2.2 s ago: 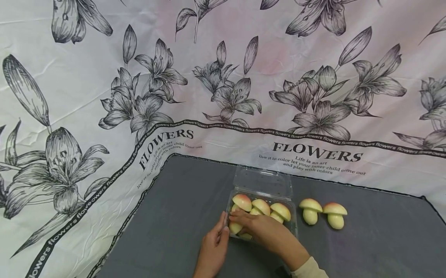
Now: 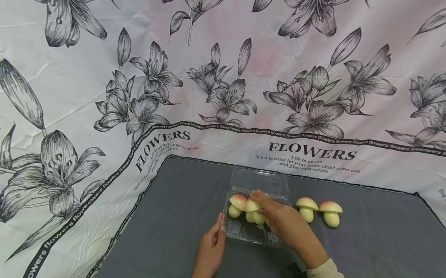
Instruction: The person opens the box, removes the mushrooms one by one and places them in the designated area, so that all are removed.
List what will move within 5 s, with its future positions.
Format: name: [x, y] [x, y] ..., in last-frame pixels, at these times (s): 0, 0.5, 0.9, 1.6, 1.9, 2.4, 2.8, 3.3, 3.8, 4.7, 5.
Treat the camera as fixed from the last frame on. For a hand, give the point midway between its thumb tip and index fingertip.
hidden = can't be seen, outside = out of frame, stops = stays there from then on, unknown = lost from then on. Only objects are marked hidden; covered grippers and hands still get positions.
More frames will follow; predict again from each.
yellow mushroom with reddish cap: [256, 211] [266, 204] [275, 202] [289, 200] [307, 198] [330, 200] [345, 203] [354, 207] [356, 212] [355, 215] [356, 215]
right hand: [258, 203] [269, 196] [277, 194] [293, 191] [310, 190] [333, 190] [348, 193] [358, 197] [359, 202] [357, 206] [357, 207]

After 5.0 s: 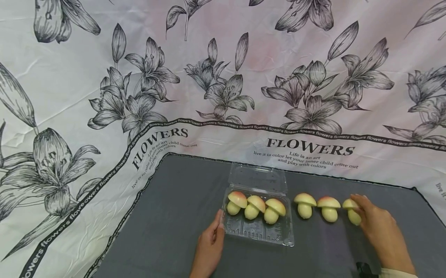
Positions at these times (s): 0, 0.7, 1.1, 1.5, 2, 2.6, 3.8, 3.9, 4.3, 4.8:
right hand: [355, 203] [351, 203] [351, 203] [350, 203] [352, 199] [335, 188] [275, 185] [270, 186] [249, 191] [238, 197]

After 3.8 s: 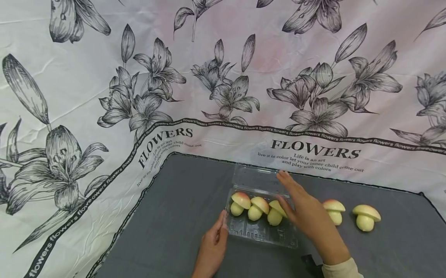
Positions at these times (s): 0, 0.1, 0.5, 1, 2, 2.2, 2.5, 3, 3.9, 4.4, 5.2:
yellow mushroom with reddish cap: [240, 203] [240, 203] [240, 203] [240, 203] [238, 203] [238, 203] [238, 202] [239, 199] [256, 194] [271, 195] [301, 203]
right hand: [280, 186] [274, 187] [253, 192] [242, 197] [242, 198] [242, 198] [242, 196] [245, 191] [262, 188] [279, 188] [310, 195]

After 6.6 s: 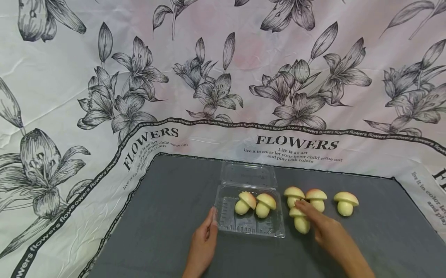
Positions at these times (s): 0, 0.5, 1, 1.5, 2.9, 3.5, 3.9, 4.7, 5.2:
yellow mushroom with reddish cap: [301, 219] [300, 221] [298, 223] [298, 224] [292, 223] stops
right hand: [307, 210] [305, 212] [301, 215] [301, 217] [299, 213] [298, 209] [290, 201] [272, 196] [267, 198]

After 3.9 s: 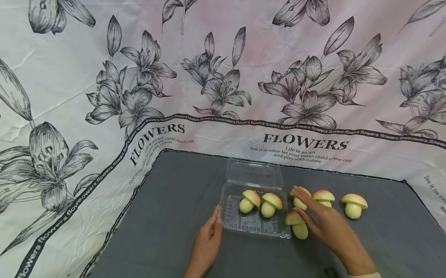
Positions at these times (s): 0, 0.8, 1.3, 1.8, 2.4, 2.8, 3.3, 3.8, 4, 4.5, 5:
yellow mushroom with reddish cap: [270, 205] [270, 205] [270, 205] [269, 205] [268, 205] [269, 205] [269, 205] [271, 202] [275, 201] [284, 197] [300, 198]
right hand: [298, 201] [278, 196] [273, 197] [272, 199] [273, 199] [272, 198] [273, 196] [278, 193] [284, 195] [291, 195] [308, 190]

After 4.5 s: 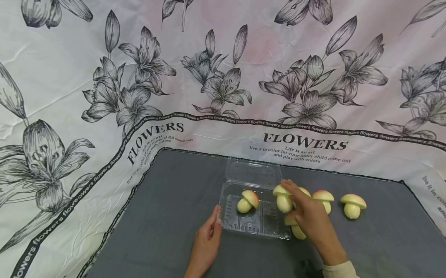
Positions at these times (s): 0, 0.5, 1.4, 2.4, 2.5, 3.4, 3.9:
yellow mushroom with reddish cap: [284, 198] [301, 198] [324, 209] [326, 221] [326, 222] [324, 225] [325, 226]
right hand: [291, 196] [308, 190] [330, 201] [330, 211] [330, 212] [326, 217] [327, 219]

